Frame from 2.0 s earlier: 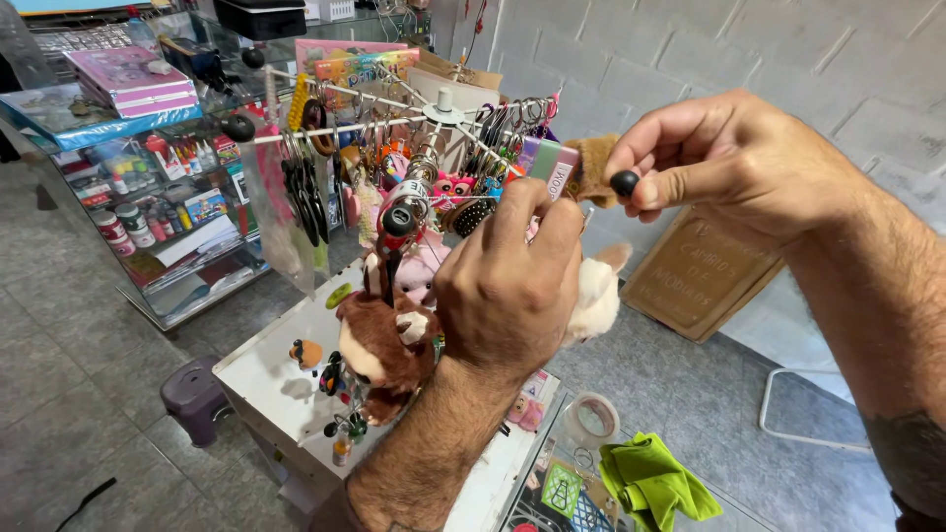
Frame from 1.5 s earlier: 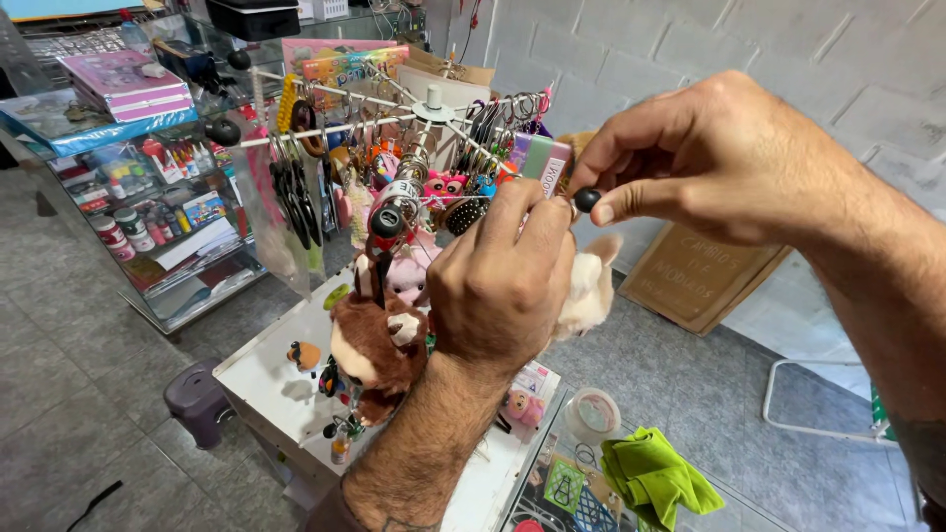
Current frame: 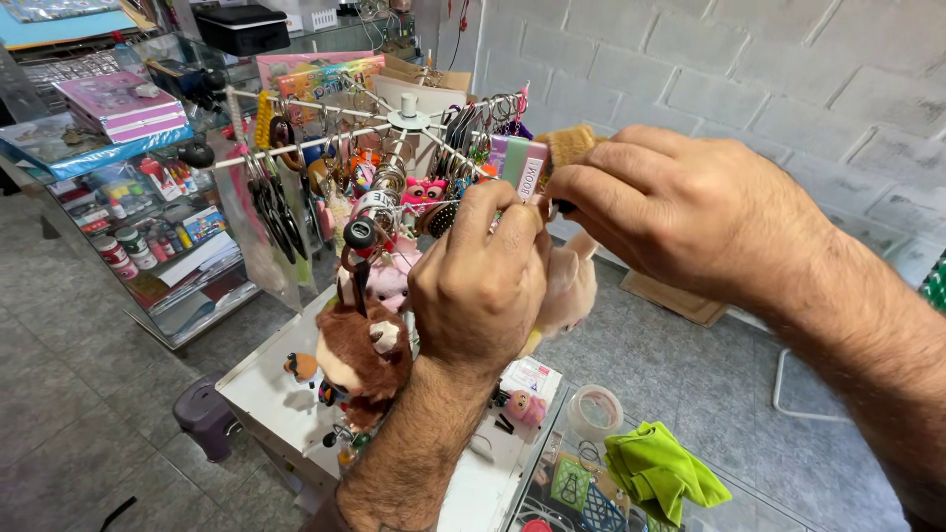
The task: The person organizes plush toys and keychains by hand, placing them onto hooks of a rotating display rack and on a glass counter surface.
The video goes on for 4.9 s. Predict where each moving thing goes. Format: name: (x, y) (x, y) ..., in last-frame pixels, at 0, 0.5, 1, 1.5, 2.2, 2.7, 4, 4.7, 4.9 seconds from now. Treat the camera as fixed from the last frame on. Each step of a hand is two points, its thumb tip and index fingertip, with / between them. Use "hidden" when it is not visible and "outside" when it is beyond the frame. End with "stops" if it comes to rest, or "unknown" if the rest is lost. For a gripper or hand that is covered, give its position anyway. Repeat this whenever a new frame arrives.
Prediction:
left hand: (514, 207)/(526, 233) (531, 202)/(528, 235) (529, 205)/(528, 236) (527, 206)/(529, 237) (539, 215)/(526, 230) (534, 203)/(534, 230) (544, 209)/(542, 231) (579, 238)/(543, 209) (583, 261)/(559, 224)
right hand: (575, 208)/(564, 186) (581, 233)/(562, 195) (579, 212)/(553, 188) (571, 208)/(551, 190) (579, 211)/(577, 207) (563, 238)/(554, 205) (558, 239)/(565, 216) (636, 251)/(640, 241) (660, 275)/(661, 265)

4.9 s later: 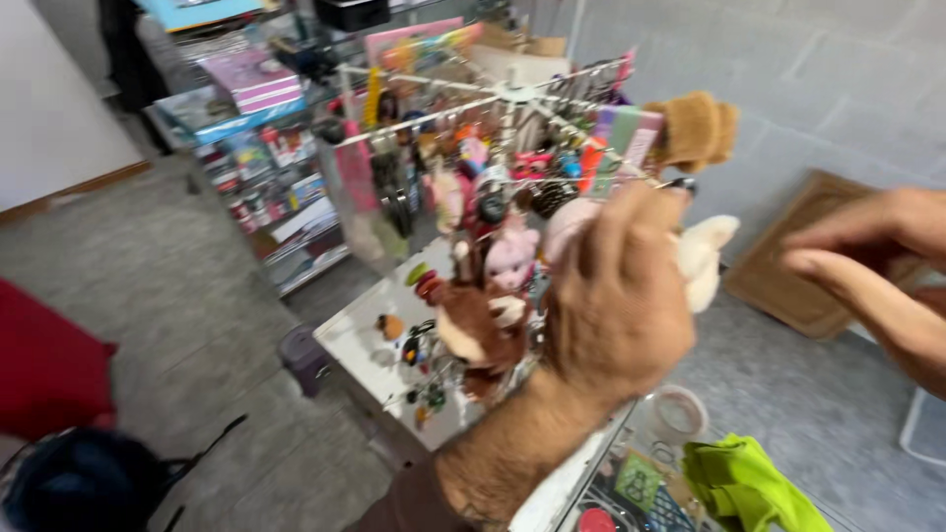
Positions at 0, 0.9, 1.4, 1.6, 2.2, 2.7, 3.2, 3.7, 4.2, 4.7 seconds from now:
white rotating display rack with keychains: (503, 170) (503, 170) (503, 170) (503, 170) (503, 170) (503, 170) (432, 160) (447, 160) (466, 161) (503, 191)
left hand: (700, 237)/(676, 193) (314, 310)/(324, 304) (362, 384)/(367, 379) (362, 474)/(370, 471) (332, 412)/(342, 404) (251, 136)/(261, 126) (278, 52)/(296, 39) (284, 69)/(290, 53) (286, 96)/(297, 85) (251, 83)/(255, 62)

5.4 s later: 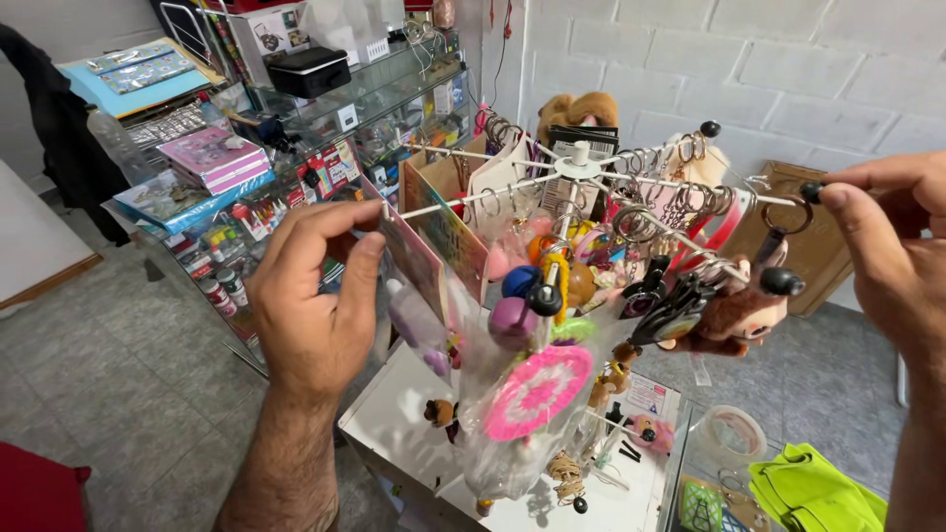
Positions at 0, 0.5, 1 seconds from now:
white rotating display rack with keychains: (565, 254) (560, 252) (544, 249)
left hand: (371, 231)/(373, 209) (405, 227)/(402, 234) (467, 265)/(465, 273)
right hand: (836, 186)/(840, 185) (810, 154)/(811, 158) (869, 206)/(862, 209)

